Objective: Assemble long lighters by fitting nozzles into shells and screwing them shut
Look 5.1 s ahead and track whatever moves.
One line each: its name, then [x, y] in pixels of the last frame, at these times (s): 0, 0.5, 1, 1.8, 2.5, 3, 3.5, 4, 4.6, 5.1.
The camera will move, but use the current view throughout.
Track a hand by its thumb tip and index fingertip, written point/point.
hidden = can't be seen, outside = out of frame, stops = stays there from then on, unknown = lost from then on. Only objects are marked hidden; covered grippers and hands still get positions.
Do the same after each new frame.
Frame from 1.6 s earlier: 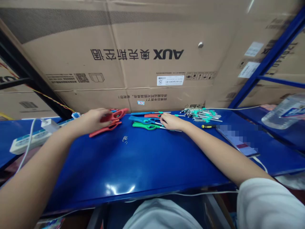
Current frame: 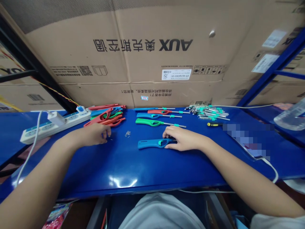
blue lighter shell: [153, 144] [153, 144] [153, 144] [154, 144] [159, 141] [160, 134] [149, 123] [156, 140] [141, 121] [151, 131]
metal nozzle with teal fittings: hidden hidden hidden hidden hidden [189, 144] [172, 137] [172, 135] [177, 116] [168, 136]
left hand: [106, 140]/[109, 137] [114, 137]/[117, 135] unknown
right hand: [166, 148]/[164, 141] [163, 152]/[162, 142] [163, 151]/[162, 142] [161, 153]/[163, 140] [164, 150]/[165, 139] [167, 135]/[168, 136] [168, 134]/[170, 136] [168, 133]/[167, 134] [174, 118]/[177, 124] [168, 135]/[165, 136]

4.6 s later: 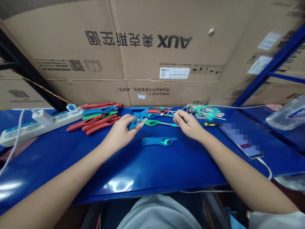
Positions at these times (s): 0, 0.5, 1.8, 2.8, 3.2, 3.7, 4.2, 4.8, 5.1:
blue lighter shell: [137, 120] [149, 132] [154, 140] [96, 106] [98, 108] [95, 107] stops
green lighter shell: [148, 122] [148, 122] [148, 122] [148, 127] [150, 139] [153, 141] [157, 143] [159, 136] [154, 130]
metal nozzle with teal fittings: [175, 115] [166, 136] [201, 107] hidden hidden hidden hidden hidden hidden
left hand: [142, 124]/[142, 125] [157, 138]/[157, 132] [152, 147]/[156, 138] [98, 107]/[94, 104] [117, 113]/[121, 107] [156, 145]/[157, 139] [160, 148]/[159, 141] [158, 141]/[158, 135] [153, 134]/[153, 129]
right hand: [172, 118]/[175, 123] [166, 135]/[162, 136] [203, 105]/[202, 106] [169, 129]/[165, 129] [160, 144]/[160, 136] [160, 147]/[162, 141] [162, 149]/[163, 141] [163, 140]/[163, 137] [163, 139]/[166, 139]

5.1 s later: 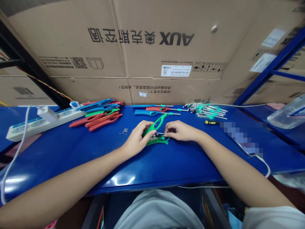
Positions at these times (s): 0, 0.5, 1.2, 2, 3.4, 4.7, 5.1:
green lighter shell: [155, 127] [156, 134] [152, 130] [147, 130] [159, 137] [98, 94] [102, 100]
blue lighter shell: [145, 113] [145, 113] [145, 113] [145, 113] [145, 113] [153, 129] [154, 136]
metal nozzle with teal fittings: [167, 134] [168, 130] [167, 128] [161, 127] [203, 106] hidden hidden
left hand: [155, 131]/[154, 126] [158, 142]/[151, 140] [150, 135]/[150, 135] [159, 127]/[155, 134] [156, 144]/[160, 132] [98, 99]/[95, 94] [101, 98]/[101, 94]
right hand: [164, 136]/[166, 137] [166, 129]/[164, 130] [166, 126]/[168, 130] [152, 135]/[159, 131] [202, 104]/[204, 106] [163, 137]/[162, 126] [162, 142]/[160, 133]

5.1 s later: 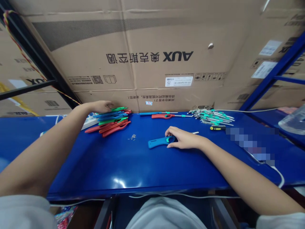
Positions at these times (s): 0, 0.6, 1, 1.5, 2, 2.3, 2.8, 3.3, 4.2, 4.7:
blue lighter shell: [161, 142] [163, 146] [162, 145] [164, 139] [156, 125] [158, 136] [148, 126] [155, 129] [164, 141] [163, 142]
metal nozzle with teal fittings: hidden hidden hidden hidden [169, 135] [171, 132] [175, 121] [168, 133] [209, 117] hidden
left hand: [114, 108]/[113, 105] [164, 151]/[165, 145] [164, 150]/[165, 144] [163, 144]/[163, 138] [156, 131]/[156, 127] [160, 141]/[157, 139] [150, 130]/[148, 130] [164, 137]/[163, 136] [161, 146]/[165, 136] [161, 147]/[164, 137]
right hand: [168, 147]/[166, 139] [169, 153]/[169, 145] [168, 152]/[168, 144] [167, 147]/[167, 138] [168, 133]/[170, 135] [169, 131]/[170, 133] [174, 122]/[177, 125] [166, 134]/[164, 132] [208, 117]/[205, 117] [187, 116]/[184, 115]

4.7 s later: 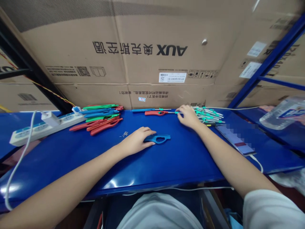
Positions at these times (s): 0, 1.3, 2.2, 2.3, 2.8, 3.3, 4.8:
blue lighter shell: [156, 139] hidden [80, 122] stops
red lighter shell: [156, 113] [151, 140] [156, 141] [157, 140] [156, 133] [153, 129] [135, 123]
metal nozzle with teal fittings: hidden hidden hidden hidden hidden [165, 132] [177, 117]
right hand: [180, 113]/[177, 111] [159, 146]/[158, 137] [163, 148]/[162, 138] [163, 147]/[163, 138] [163, 138]/[164, 131] [163, 132]/[163, 134] [173, 118]/[176, 122]

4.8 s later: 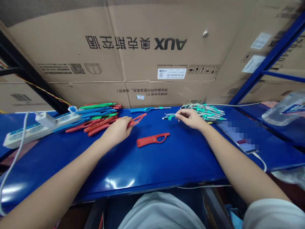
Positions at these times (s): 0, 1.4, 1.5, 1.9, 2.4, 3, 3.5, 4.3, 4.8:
red lighter shell: [133, 123] [154, 136] [154, 137] [152, 143] [128, 129] [101, 114] [101, 115] [98, 117] [98, 117]
blue long lighter: [142, 110] [142, 110] [142, 110] [141, 110] [155, 130] [155, 140] [156, 141] [159, 136] [158, 130]
metal nozzle with teal fittings: [176, 116] [196, 107] hidden hidden hidden hidden hidden hidden hidden
left hand: [136, 125]/[134, 129] [152, 140]/[153, 135] [153, 141]/[154, 135] [149, 148]/[152, 141] unknown
right hand: [173, 117]/[176, 121] [197, 109]/[192, 107] [185, 109]/[180, 107] [158, 112]/[157, 111] [176, 132]/[172, 128] [163, 144]/[161, 136] [166, 146]/[164, 137] [164, 144]/[163, 134] [163, 131]/[164, 133]

